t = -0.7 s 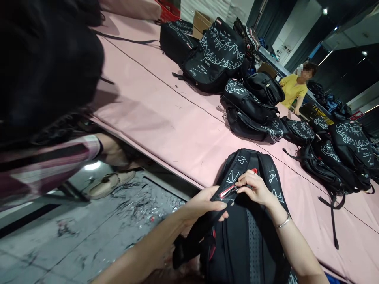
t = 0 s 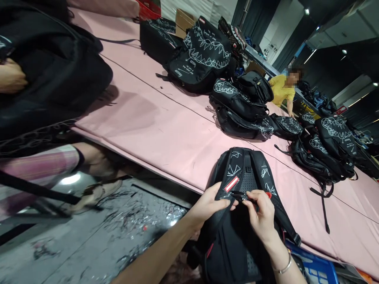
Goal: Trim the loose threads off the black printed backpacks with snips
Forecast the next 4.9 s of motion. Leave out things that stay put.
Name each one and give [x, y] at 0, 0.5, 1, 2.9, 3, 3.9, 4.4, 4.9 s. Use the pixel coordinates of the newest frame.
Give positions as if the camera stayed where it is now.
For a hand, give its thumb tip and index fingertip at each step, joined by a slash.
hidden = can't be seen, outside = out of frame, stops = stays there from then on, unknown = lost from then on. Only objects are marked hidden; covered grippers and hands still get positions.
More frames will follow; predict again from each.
black backpack with white print: [242, 221] [244, 225] [244, 225] [250, 215] [254, 214] [258, 214] [257, 214] [261, 215]
thread snips with red tail: [244, 196] [247, 198] [247, 200] [283, 253] [279, 256] [279, 254] [279, 255] [279, 250]
left hand: [234, 201]/[233, 191] [240, 203]/[238, 193] [242, 203]/[240, 193] [223, 204]/[216, 184] [243, 228]/[246, 219] [258, 243]/[256, 248] [259, 241]/[254, 249] [258, 234]/[249, 252]
right hand: [248, 201]/[247, 197] [248, 201]/[246, 198] [248, 204]/[247, 201] [272, 256]/[266, 245] [267, 262]/[261, 250] [283, 259]/[278, 253] [283, 259]/[278, 255] [284, 253]/[279, 250]

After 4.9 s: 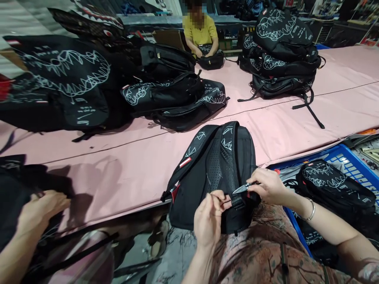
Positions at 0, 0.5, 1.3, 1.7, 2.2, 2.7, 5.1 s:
black backpack with white print: [213, 178] [214, 177] [212, 178] [213, 177] [212, 177] [213, 177] [208, 134]
thread snips with red tail: [246, 188] [239, 222] [244, 188] [242, 192] [246, 189] [245, 189] [260, 152]
left hand: [212, 196]/[219, 209] [235, 188]/[225, 196] [228, 188]/[222, 191] [230, 188]/[224, 191] [230, 188]/[225, 193] [231, 188]/[227, 193] unknown
right hand: [248, 187]/[248, 187] [237, 208]/[241, 211] [246, 189]/[246, 189] [246, 193]/[243, 192] [248, 191]/[247, 189] [248, 191]/[248, 188] [246, 143]/[255, 121]

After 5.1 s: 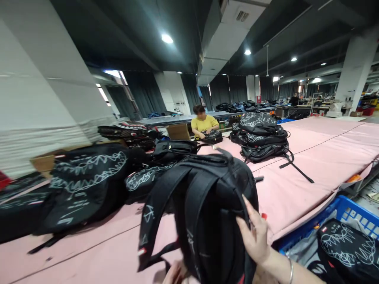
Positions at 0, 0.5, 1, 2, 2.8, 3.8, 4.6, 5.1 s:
black backpack with white print: [210, 217] [206, 229] [208, 234] [209, 234] [209, 236] [218, 230] [215, 225] [217, 227]
thread snips with red tail: [255, 225] [241, 258] [263, 236] [239, 249] [241, 250] [243, 210] [235, 244] [257, 176]
right hand: [242, 218]/[245, 197] [231, 252]/[230, 228] [252, 240]/[249, 243] [237, 247]/[239, 271] [240, 253]/[243, 275] [241, 209]/[238, 208] [222, 255]/[226, 223] [251, 176]/[250, 173]

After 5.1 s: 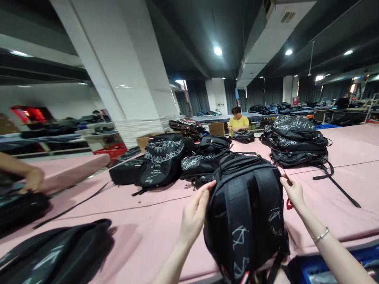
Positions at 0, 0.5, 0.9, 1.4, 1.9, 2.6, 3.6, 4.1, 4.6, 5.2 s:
black backpack with white print: [246, 215] [243, 216] [241, 218] [241, 216] [240, 218] [241, 219] [239, 215] [237, 216] [238, 213] [239, 211]
thread snips with red tail: [287, 180] [276, 193] [261, 209] [253, 223] [244, 217] [240, 217] [238, 177] [232, 167] [227, 157] [226, 154]
left hand: [207, 191]/[213, 184] [229, 208]/[233, 211] [217, 216]/[222, 215] [229, 218]/[232, 208] [217, 210]/[219, 218] [222, 210]/[224, 215] [236, 225]/[219, 212] outside/[212, 268] [179, 276]/[195, 265] [184, 271]/[191, 250]

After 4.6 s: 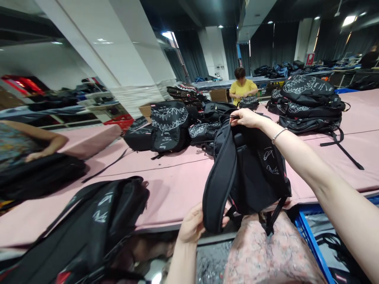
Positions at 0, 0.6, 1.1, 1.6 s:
black backpack with white print: [250, 170] [249, 169] [246, 161] [246, 158]
thread snips with red tail: [236, 118] [234, 116] [244, 177] [243, 181]
left hand: [204, 212]/[216, 206] [207, 209]/[210, 196] [221, 190]/[218, 182] [222, 194]/[219, 188]
right hand: [233, 126]/[231, 125] [231, 121]/[230, 120] [231, 182]/[235, 176] [231, 183]/[235, 184]

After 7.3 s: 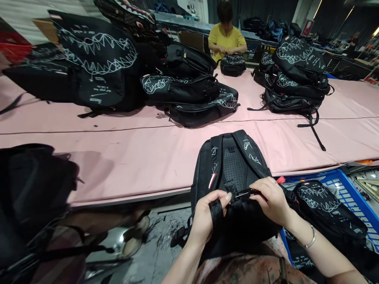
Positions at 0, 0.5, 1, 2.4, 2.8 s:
right hand: [253, 195]/[250, 190] [253, 195]/[248, 195] [250, 200]/[248, 198] [251, 200]/[248, 196] [250, 200]/[250, 201]

